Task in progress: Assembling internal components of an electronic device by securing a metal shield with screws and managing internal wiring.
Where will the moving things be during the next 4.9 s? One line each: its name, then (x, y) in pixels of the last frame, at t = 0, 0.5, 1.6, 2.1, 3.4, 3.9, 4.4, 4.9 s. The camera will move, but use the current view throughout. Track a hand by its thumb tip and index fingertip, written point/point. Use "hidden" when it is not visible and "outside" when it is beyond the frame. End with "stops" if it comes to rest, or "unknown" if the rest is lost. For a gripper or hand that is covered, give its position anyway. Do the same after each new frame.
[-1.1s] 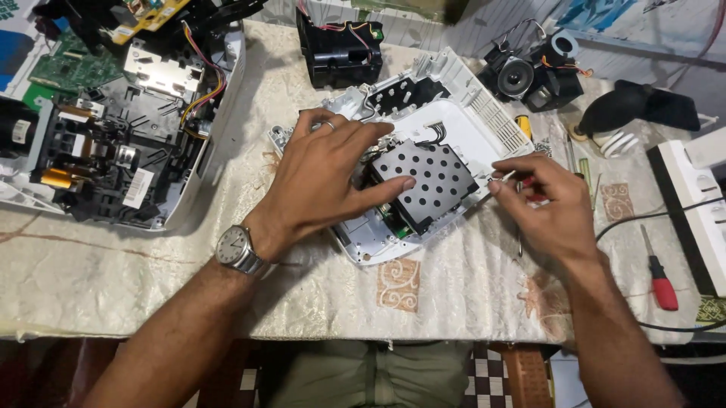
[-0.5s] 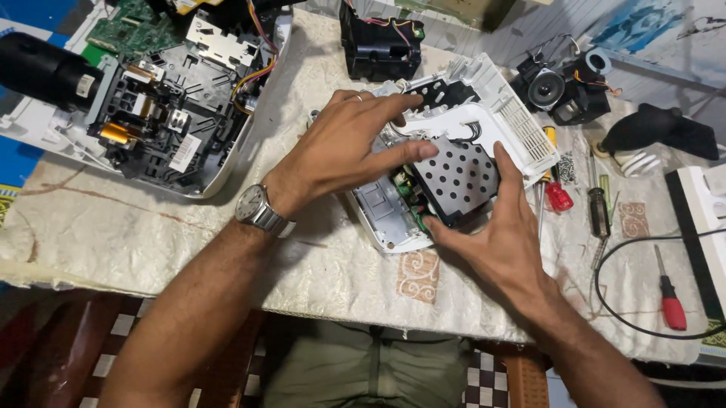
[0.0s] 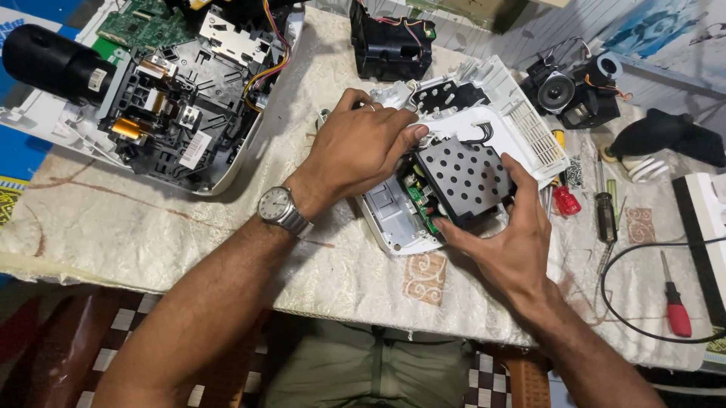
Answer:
white plastic projector casing: (442, 155) (441, 155) (438, 153) (445, 154) (424, 209) (416, 192) stops
perforated metal shield module: (465, 178) (465, 176) (465, 180) (468, 184) (508, 200) (497, 177) (486, 175) (475, 173)
left hand: (423, 129)/(411, 127) (421, 130)/(398, 143) (379, 91)/(355, 84) (385, 84)/(360, 112) (392, 309)/(358, 257) (380, 262)/(354, 252) (441, 242)/(427, 233) (435, 218)/(427, 216)
right hand: (439, 223)/(510, 156) (440, 220)/(509, 156) (546, 199)/(579, 166) (576, 202)/(535, 193) (539, 125)/(483, 129) (519, 105)/(467, 117) (470, 241)/(471, 166) (455, 236)/(447, 170)

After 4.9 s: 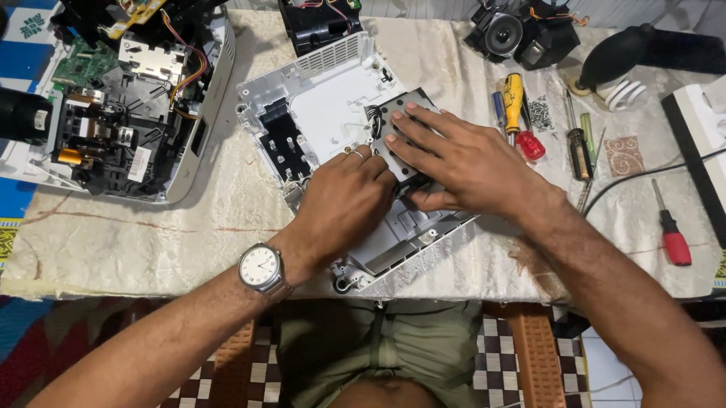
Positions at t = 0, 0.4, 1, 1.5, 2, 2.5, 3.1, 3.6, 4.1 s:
left hand: (388, 189)/(381, 188) (389, 197)/(381, 188) (385, 194)/(376, 196) (383, 200)/(376, 199) (381, 202)/(378, 196) (382, 205)/(380, 198) stops
right hand: (412, 203)/(387, 139) (407, 206)/(389, 137) (406, 207)/(388, 139) (408, 210)/(387, 136) (405, 211)/(386, 141) (424, 187)/(414, 143) (409, 203)/(422, 201) (414, 217)/(430, 221) (407, 215)/(421, 217)

